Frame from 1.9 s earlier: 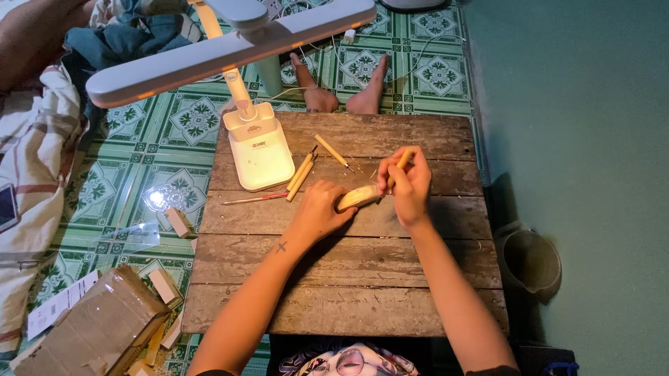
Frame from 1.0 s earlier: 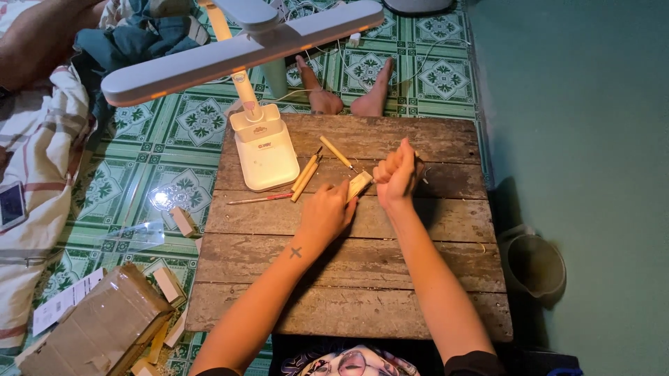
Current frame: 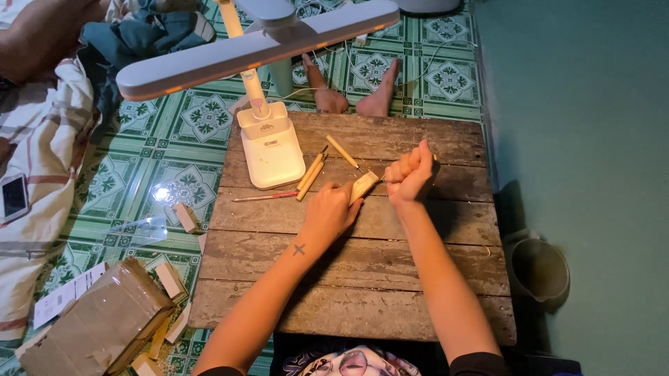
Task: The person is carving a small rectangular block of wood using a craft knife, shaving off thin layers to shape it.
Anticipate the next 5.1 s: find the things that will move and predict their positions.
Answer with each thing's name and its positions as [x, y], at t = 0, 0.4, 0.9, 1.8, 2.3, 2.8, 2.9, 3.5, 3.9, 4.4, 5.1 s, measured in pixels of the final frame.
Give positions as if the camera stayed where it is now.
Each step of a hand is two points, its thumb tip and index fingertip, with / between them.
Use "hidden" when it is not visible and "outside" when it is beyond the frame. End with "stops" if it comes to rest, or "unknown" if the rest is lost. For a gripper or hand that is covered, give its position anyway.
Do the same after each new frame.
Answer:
small rectangular wood block: [364, 185] [363, 186] [362, 186] [361, 187] [367, 190] [367, 177] [369, 175] [346, 173] stops
wooden-handled carving knife: [408, 172] [406, 174] [397, 179] [397, 179] [428, 170] [425, 159] [420, 161] [369, 187] [365, 188] stops
left hand: [358, 204]/[349, 188] [357, 205]/[349, 189] [356, 204]/[349, 188] [356, 206]/[350, 189] [373, 204]/[356, 190] [369, 179]/[357, 167] [367, 171]/[358, 162] [358, 179]/[346, 148] [360, 185]/[342, 149] [363, 184]/[346, 150] [365, 184]/[350, 156]
right hand: [432, 141]/[421, 171] [430, 144]/[418, 173] [416, 147]/[409, 175] [413, 149]/[408, 175] [464, 145]/[446, 155] [451, 151]/[437, 155] [434, 158]/[429, 158] [374, 197]/[366, 174] [369, 199]/[362, 178] [367, 202]/[362, 179] [369, 201]/[364, 174]

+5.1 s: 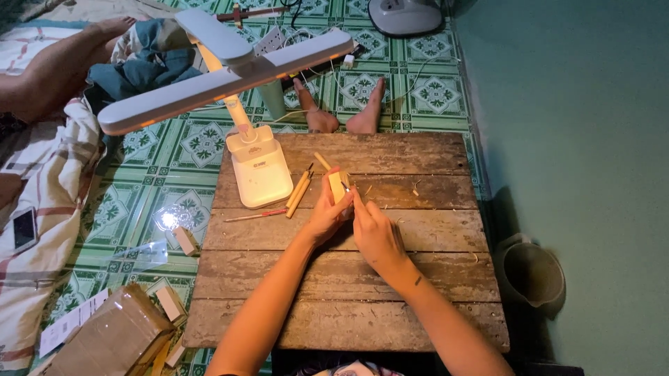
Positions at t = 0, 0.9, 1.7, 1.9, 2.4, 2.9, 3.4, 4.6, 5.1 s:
left hand: [356, 196]/[341, 169] [356, 192]/[341, 171] [362, 190]/[355, 176] [352, 188]/[353, 181] [361, 194]/[342, 172] [356, 195]/[339, 169] [356, 194]/[342, 170] [357, 190]/[348, 171] [357, 189]/[350, 174]

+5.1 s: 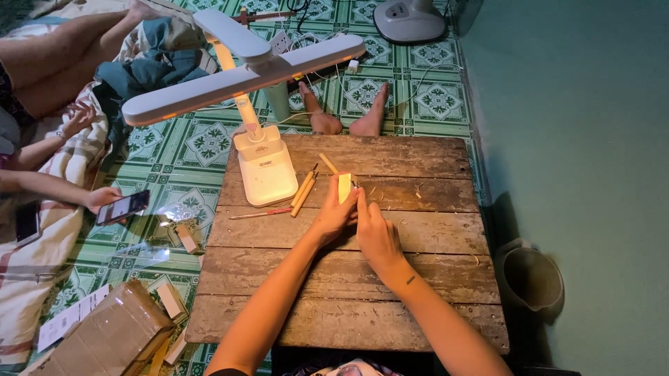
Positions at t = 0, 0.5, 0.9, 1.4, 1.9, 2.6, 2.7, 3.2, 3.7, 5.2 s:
small rectangular wood block: [345, 188] [343, 187] [343, 186] [342, 186] [344, 188] [347, 188] [346, 188] [349, 192] [354, 203] [347, 210]
wooden-handled carving knife: [361, 198] [360, 197] [360, 197] [361, 196] [361, 195] [362, 188] [366, 188] [378, 187] [378, 205] [360, 226]
left hand: [359, 189]/[352, 174] [356, 183]/[349, 172] [357, 184]/[351, 174] [360, 183]/[349, 171] [361, 185]/[352, 172] [365, 183]/[358, 173] [348, 181]/[351, 172] [343, 181]/[350, 174] [348, 183]/[355, 182] [357, 239]/[343, 187]
right hand: [365, 215]/[358, 188] [363, 214]/[357, 186] [361, 211]/[356, 185] [360, 211]/[357, 187] [362, 210]/[358, 186] [367, 203]/[361, 177] [369, 201]/[364, 174] [380, 195]/[375, 178] [381, 213]/[376, 202] [362, 244]/[357, 216]

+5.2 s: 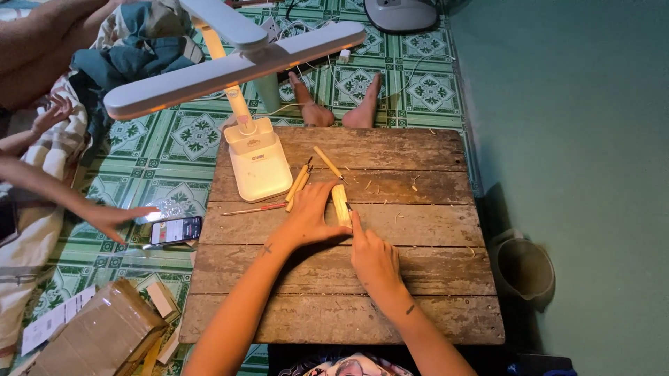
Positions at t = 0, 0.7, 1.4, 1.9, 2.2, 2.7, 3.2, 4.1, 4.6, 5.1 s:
wooden-handled carving knife: [354, 220] [354, 217] [355, 216] [351, 211] [351, 209] [348, 205] [348, 200] [355, 195] [371, 171] [361, 168]
right hand: [356, 239]/[352, 211] [359, 239]/[355, 209] [359, 238]/[353, 209] [356, 231]/[351, 205] [354, 227]/[350, 201] [351, 224]/[347, 197] [350, 218]/[347, 190] [358, 201]/[354, 187] [365, 179]/[367, 182] [348, 187]/[361, 180]

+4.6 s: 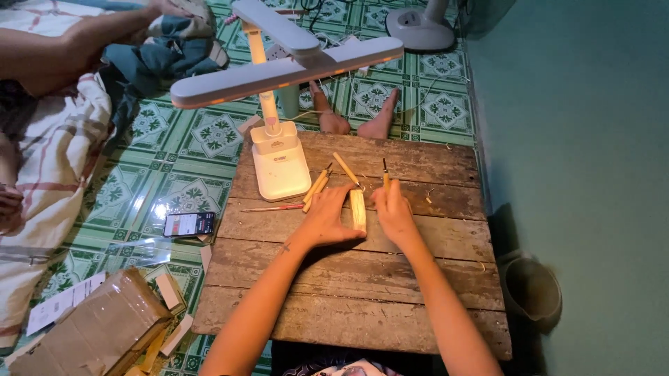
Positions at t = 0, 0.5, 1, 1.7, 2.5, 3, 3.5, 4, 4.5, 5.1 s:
wooden-handled carving knife: [387, 182] [376, 179] [397, 174] [418, 181] [403, 197] [392, 204] [370, 217] stops
left hand: [363, 236]/[353, 184] [359, 241]/[355, 180] [361, 243]/[356, 183] [362, 243]/[359, 186] [362, 242]/[366, 213] [363, 239]/[364, 215] [360, 240]/[362, 196] [311, 214]/[320, 188] [202, 231]/[199, 194] [201, 237]/[198, 211]
right hand: [380, 190]/[381, 192] [363, 196]/[376, 190] [383, 183]/[392, 190] [410, 186]/[423, 193] [394, 202]/[409, 212] [378, 205]/[385, 205] [367, 215]/[365, 214] [371, 216]/[375, 219] [373, 220]/[371, 219] [372, 223]/[372, 220]

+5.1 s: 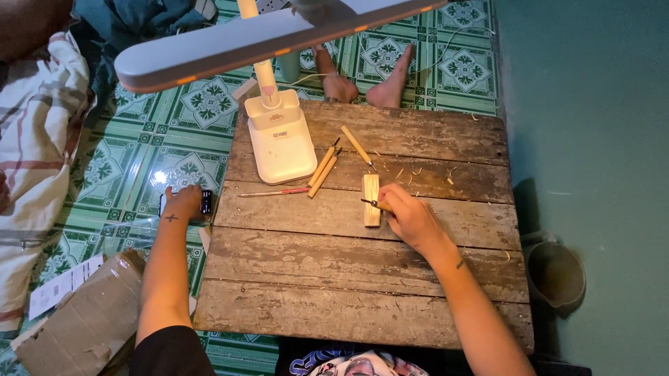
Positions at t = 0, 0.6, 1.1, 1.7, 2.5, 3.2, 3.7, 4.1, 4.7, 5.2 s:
wooden-handled carving knife: [384, 206] [382, 204] [384, 204] [403, 182] [426, 186] [384, 224] [379, 222] [379, 220] stops
smartphone with lit screen: [199, 203] [195, 215] [195, 218] [189, 234] stops
left hand: [202, 217]/[197, 189] [212, 219]/[182, 215] [212, 218]/[180, 213] [269, 187]/[257, 188] [377, 234]/[364, 174] [380, 233]/[364, 180] [377, 230]/[362, 181] stops
right hand: [385, 210]/[385, 207] [382, 208]/[384, 206] [381, 206]/[384, 207] [394, 191]/[394, 193] [428, 196]/[429, 206] [388, 237]/[386, 220] [383, 247]/[383, 218] [379, 236]/[380, 213] [377, 226]/[379, 211] [380, 226]/[377, 210]

